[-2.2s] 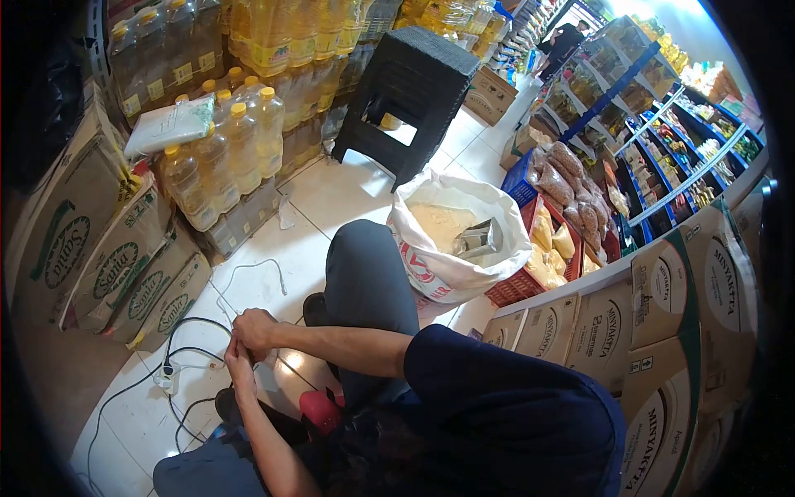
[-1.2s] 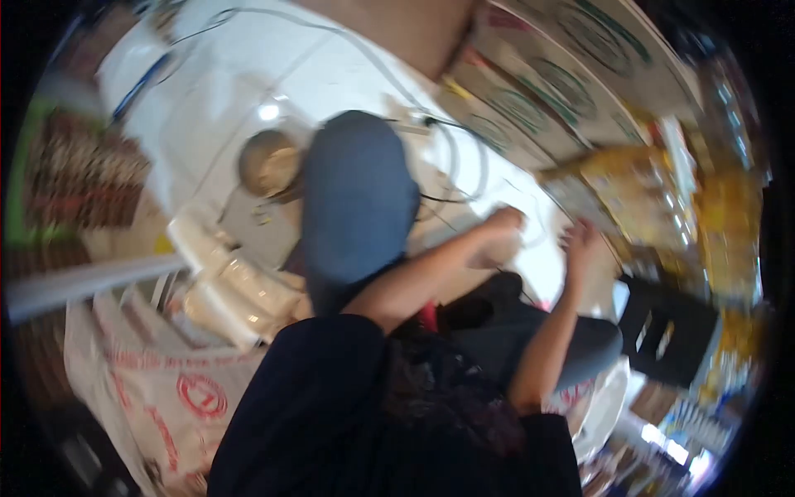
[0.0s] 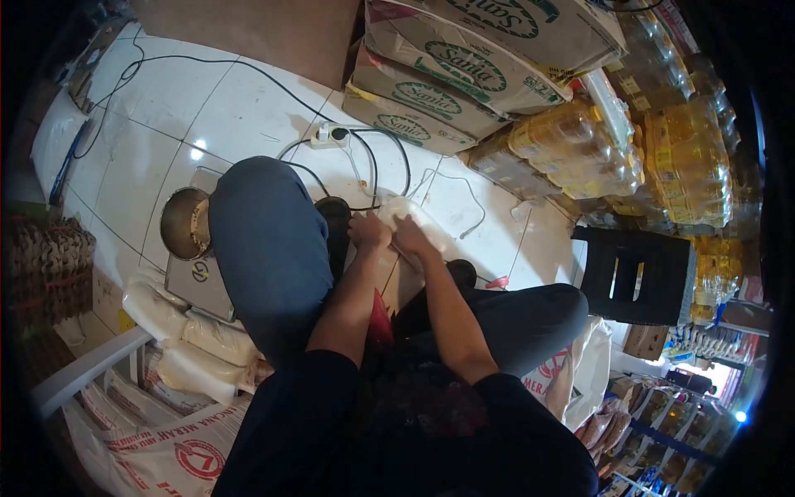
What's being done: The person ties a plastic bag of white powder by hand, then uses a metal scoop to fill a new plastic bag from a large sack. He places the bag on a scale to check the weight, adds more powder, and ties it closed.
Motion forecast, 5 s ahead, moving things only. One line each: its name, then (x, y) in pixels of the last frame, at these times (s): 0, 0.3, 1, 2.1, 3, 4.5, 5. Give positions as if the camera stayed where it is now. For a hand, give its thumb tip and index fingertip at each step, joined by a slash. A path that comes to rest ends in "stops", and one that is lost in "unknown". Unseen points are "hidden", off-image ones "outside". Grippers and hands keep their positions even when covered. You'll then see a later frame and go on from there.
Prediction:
tied plastic bag of white powder: (409, 226) (395, 221) (404, 228) (484, 208) (471, 187) (506, 203) (520, 60)
left hand: (382, 225)/(368, 215) (379, 223)/(370, 219) (376, 231)/(367, 228) (493, 193)/(485, 184) (436, 148)/(464, 160) (488, 199)/(474, 161) (522, 65)/outside
right hand: (389, 234)/(394, 214) (391, 222)/(395, 205) (402, 214)/(425, 201) (510, 179)/(514, 165) (485, 203)/(497, 196) (546, 200)/(563, 175) (623, 210)/(609, 185)

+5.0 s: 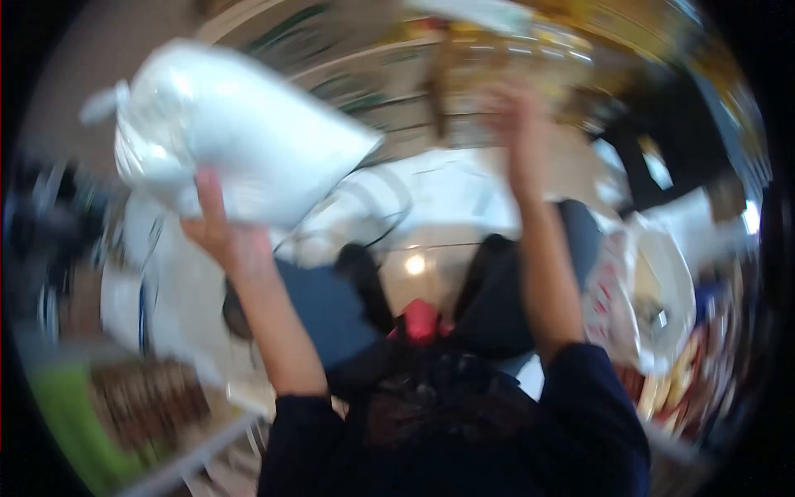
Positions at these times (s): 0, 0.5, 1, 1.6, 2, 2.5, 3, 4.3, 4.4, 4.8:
tied plastic bag of white powder: (236, 134) (157, 410) (248, 421) (243, 402) (239, 400) (236, 401) (240, 402) stops
left hand: (199, 174)/(189, 147) (163, 410)/(157, 416) (227, 426)/(238, 426) (257, 392)/(238, 409) (254, 394)/(236, 408) (238, 389)/(221, 401) (230, 391)/(216, 401) (112, 319)/(97, 315) (101, 294)/(84, 283) (116, 173)/(105, 118)
right hand: (526, 96)/(501, 83) (516, 97)/(495, 72) (489, 98)/(469, 80) (435, 140)/(423, 116) (413, 170)/(401, 139) (408, 179)/(398, 151) (412, 167)/(406, 144) (300, 231)/(297, 206) (322, 181)/(321, 150) (513, 235)/(507, 229)

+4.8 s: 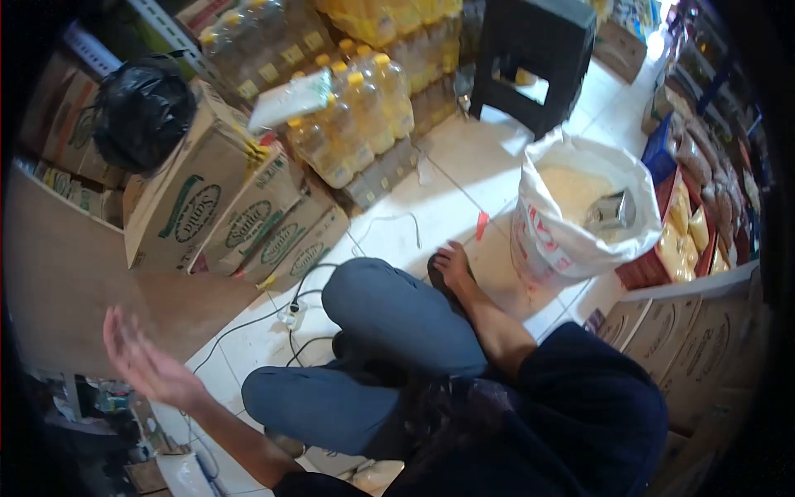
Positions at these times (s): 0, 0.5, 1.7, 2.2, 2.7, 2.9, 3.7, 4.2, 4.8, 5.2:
left hand: (129, 348)/(106, 320) (210, 247)/(198, 231) (227, 241)/(196, 185) (197, 223)/(204, 201) (182, 235)/(189, 212) (175, 238)/(181, 215) (169, 238)/(181, 223) (169, 239)/(190, 233) (157, 245)/(184, 249) (180, 237)/(185, 222)
right hand: (450, 242)/(445, 241) (182, 136)/(182, 121) (202, 196)/(201, 210) (227, 149)/(189, 182) (217, 162)/(179, 204) (215, 162)/(177, 199) (203, 191)/(181, 207) (191, 255)/(180, 226) (192, 312)/(176, 230) (209, 202)/(194, 200)

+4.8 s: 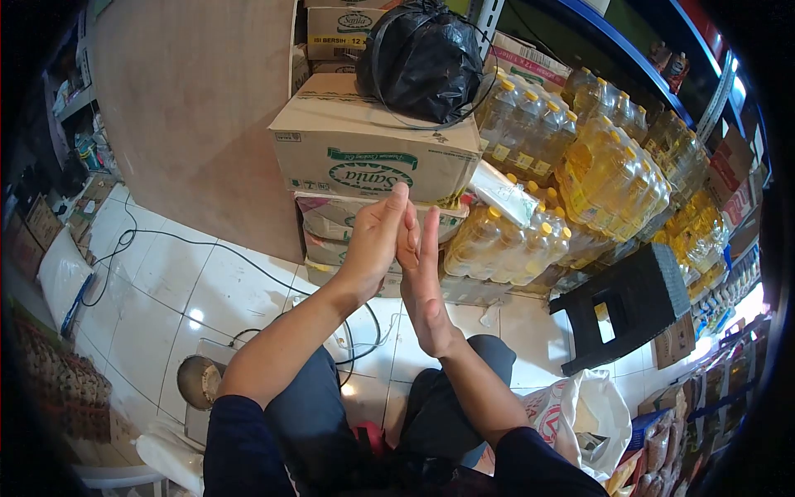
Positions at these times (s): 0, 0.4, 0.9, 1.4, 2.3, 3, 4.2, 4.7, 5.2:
left hand: (403, 189)/(413, 223) (429, 215)/(432, 206) (390, 188)/(405, 227) (428, 224)/(433, 201) (419, 211)/(439, 242) (456, 245)/(454, 231) (443, 220)/(459, 245) (434, 220)/(448, 249) (454, 255)/(467, 239)
right hand: (447, 310)/(438, 208) (506, 244)/(451, 201) (445, 320)/(428, 215) (512, 227)/(444, 197) (511, 235)/(443, 199) (536, 239)/(464, 202) (554, 263)/(472, 201) (551, 275)/(461, 205) (552, 240)/(471, 196)

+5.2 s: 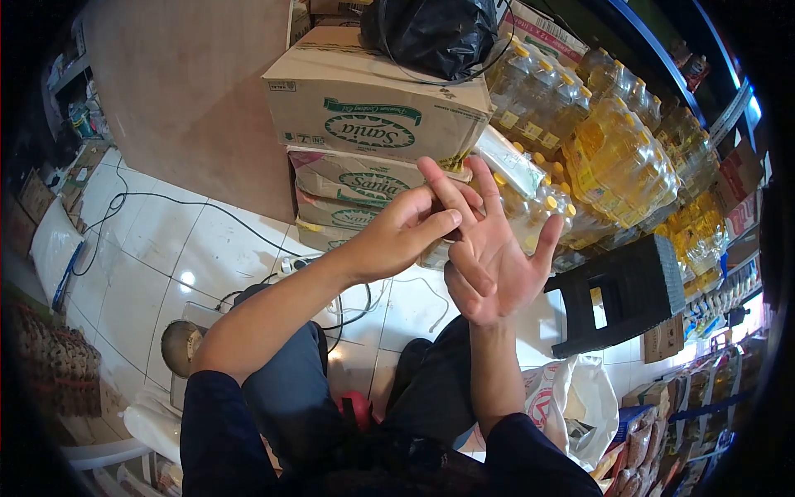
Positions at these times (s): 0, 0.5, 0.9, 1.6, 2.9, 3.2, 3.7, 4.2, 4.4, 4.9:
left hand: (461, 216)/(474, 200) (463, 211)/(464, 222) (459, 210)/(471, 209) (468, 211)/(473, 216) (457, 200)/(460, 217) (462, 209)/(464, 216) (466, 231)/(476, 203) (408, 157)/(413, 180) (417, 158)/(414, 146) (372, 143)/(382, 133)
right hand: (570, 210)/(484, 150) (586, 261)/(480, 162) (566, 206)/(473, 154) (595, 276)/(499, 165) (559, 302)/(476, 172) (574, 222)/(474, 155) (568, 208)/(480, 157) (540, 254)/(448, 172) (534, 236)/(466, 167) (544, 203)/(473, 162)

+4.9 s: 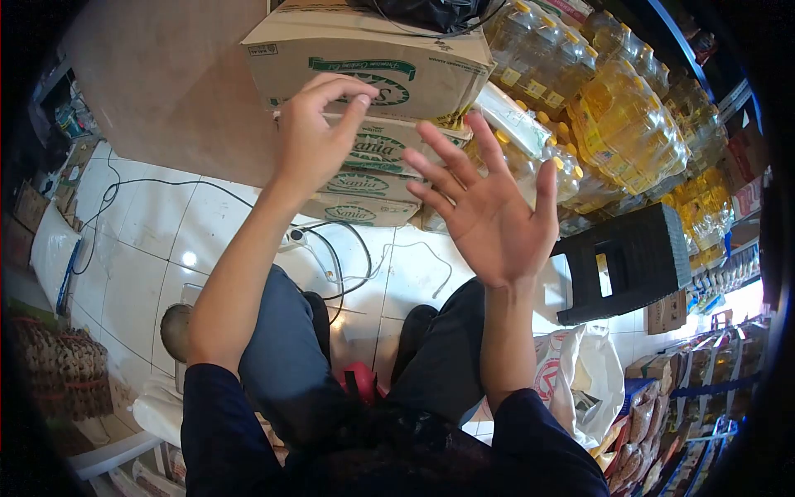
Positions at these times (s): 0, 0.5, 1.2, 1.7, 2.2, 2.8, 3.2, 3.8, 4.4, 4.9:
left hand: (359, 96)/(369, 85) (468, 193)/(467, 161) (450, 152)/(449, 173) (461, 169)/(454, 168) (428, 127)/(452, 171) (424, 122)/(441, 148) (420, 123)/(447, 144) (401, 108)/(427, 156) (442, 151)/(466, 139) (432, 157)/(429, 148)
right hand: (559, 160)/(475, 112) (581, 169)/(504, 111) (567, 183)/(478, 123) (569, 171)/(485, 121) (564, 176)/(478, 120) (572, 207)/(479, 122) (569, 191)/(477, 121) (569, 228)/(472, 124) (585, 186)/(491, 115) (600, 188)/(502, 115)

